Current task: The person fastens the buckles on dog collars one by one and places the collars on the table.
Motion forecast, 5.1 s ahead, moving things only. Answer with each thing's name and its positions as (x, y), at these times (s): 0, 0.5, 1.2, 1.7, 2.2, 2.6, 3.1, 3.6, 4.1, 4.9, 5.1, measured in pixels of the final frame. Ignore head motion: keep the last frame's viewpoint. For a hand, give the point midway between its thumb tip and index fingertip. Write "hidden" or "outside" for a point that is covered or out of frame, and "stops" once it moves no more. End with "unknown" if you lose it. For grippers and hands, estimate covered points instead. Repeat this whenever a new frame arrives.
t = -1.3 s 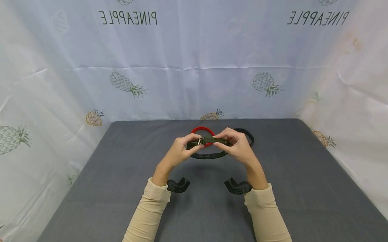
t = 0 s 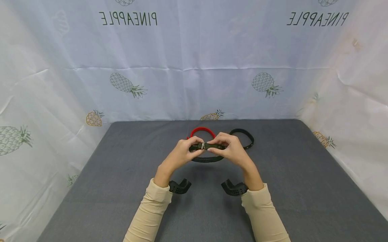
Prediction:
left hand: (204, 150) (205, 149) (206, 143) (203, 141) (204, 143) (205, 144) (202, 141) (196, 136) (191, 132) (193, 134) (197, 137)
right hand: (208, 149) (207, 149) (210, 144) (212, 142) (206, 145) (206, 145) (207, 144) (208, 142) (211, 141) stops

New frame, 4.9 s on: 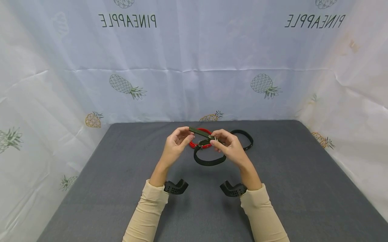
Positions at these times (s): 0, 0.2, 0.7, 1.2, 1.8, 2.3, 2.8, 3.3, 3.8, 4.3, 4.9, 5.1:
dark green dog collar: (209, 150) (209, 150) (207, 152) (205, 153) (203, 154) (202, 154) (202, 154) (204, 154) (205, 150) stops
left hand: (192, 135) (196, 138) (202, 142) (204, 144) (202, 146) (202, 146) (203, 146) (206, 144) (205, 143) (205, 144) (208, 147) (208, 147)

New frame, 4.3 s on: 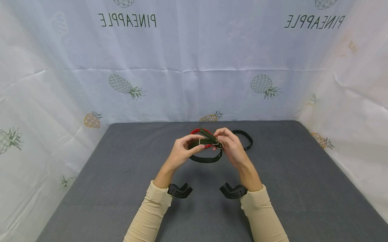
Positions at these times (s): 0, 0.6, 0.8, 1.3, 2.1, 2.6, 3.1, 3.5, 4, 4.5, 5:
right hand: (217, 137) (212, 140) (212, 141) (215, 144) (214, 148) (213, 148) (213, 142) (213, 144) (213, 145) (212, 147) (212, 143)

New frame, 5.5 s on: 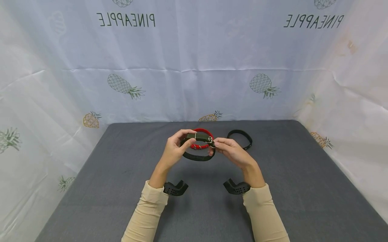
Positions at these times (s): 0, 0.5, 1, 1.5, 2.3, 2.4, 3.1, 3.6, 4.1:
dark green dog collar: (198, 147) (197, 145) (191, 141) (185, 137) (173, 134) (173, 134) (172, 139) stops
left hand: (196, 138) (193, 136) (181, 131) (168, 126) (158, 133) (157, 135) (155, 140) (154, 138) (153, 136)
right hand: (211, 147) (211, 146) (204, 142) (193, 139) (176, 141) (175, 142) (170, 145) stops

